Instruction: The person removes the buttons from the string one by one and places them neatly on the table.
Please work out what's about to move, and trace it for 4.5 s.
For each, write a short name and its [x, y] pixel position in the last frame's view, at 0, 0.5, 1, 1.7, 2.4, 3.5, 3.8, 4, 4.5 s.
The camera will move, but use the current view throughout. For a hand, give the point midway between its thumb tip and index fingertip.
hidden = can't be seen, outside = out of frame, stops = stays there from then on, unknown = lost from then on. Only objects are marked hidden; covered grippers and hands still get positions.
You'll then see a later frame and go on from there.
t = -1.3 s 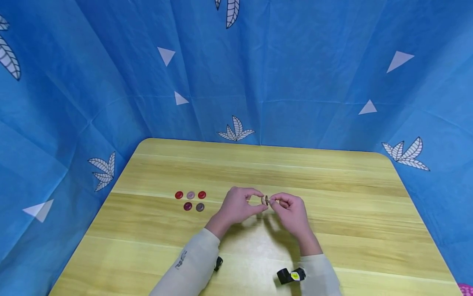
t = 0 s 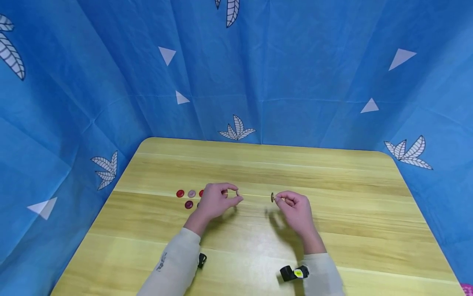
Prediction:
pale pink button: [237, 193] [225, 193] [214, 193] [200, 195] [182, 198] [177, 204] stops
thin yellow string: [253, 196] [249, 195] [245, 195] [240, 195] [244, 202] stops
left hand: [242, 194] [230, 193] [220, 194] [206, 194] [189, 199] [182, 203] [182, 203] [184, 201] [212, 190]
right hand: [276, 199] [277, 198] [279, 198] [282, 197] stops

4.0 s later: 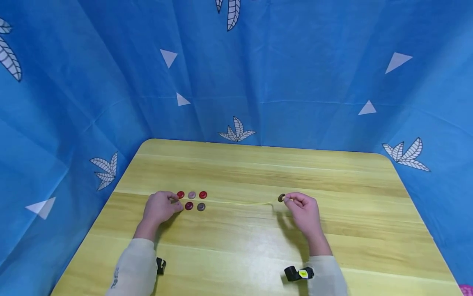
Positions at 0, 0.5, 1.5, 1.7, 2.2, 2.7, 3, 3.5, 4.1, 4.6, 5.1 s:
dark brown button: [281, 198] [280, 198] [280, 198] [281, 197] [280, 198] [281, 199] [280, 199] [280, 199] [278, 202] [272, 199] [258, 196]
thin yellow string: [245, 203] [245, 203] [269, 205] [270, 205] [274, 204] [277, 199] [275, 198] [274, 199] [270, 202] [276, 200] [269, 198]
left hand: [184, 202] [212, 191] [266, 194] [271, 196] [277, 199] [279, 200] [275, 196] [273, 198] [280, 202] [275, 201] [261, 197]

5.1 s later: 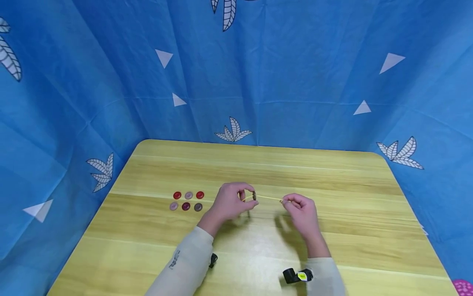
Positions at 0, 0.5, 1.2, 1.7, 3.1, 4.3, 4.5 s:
dark brown button: [254, 196] [242, 195] [224, 194] [213, 195] [196, 208] [196, 217] [197, 217]
thin yellow string: [265, 197] [261, 197] [253, 197] [250, 197] [260, 206] stops
left hand: [258, 197] [245, 196] [228, 194] [218, 195] [202, 210] [200, 220] [200, 219]
right hand: [283, 201] [286, 201] [289, 201] [293, 202] [298, 203] stops

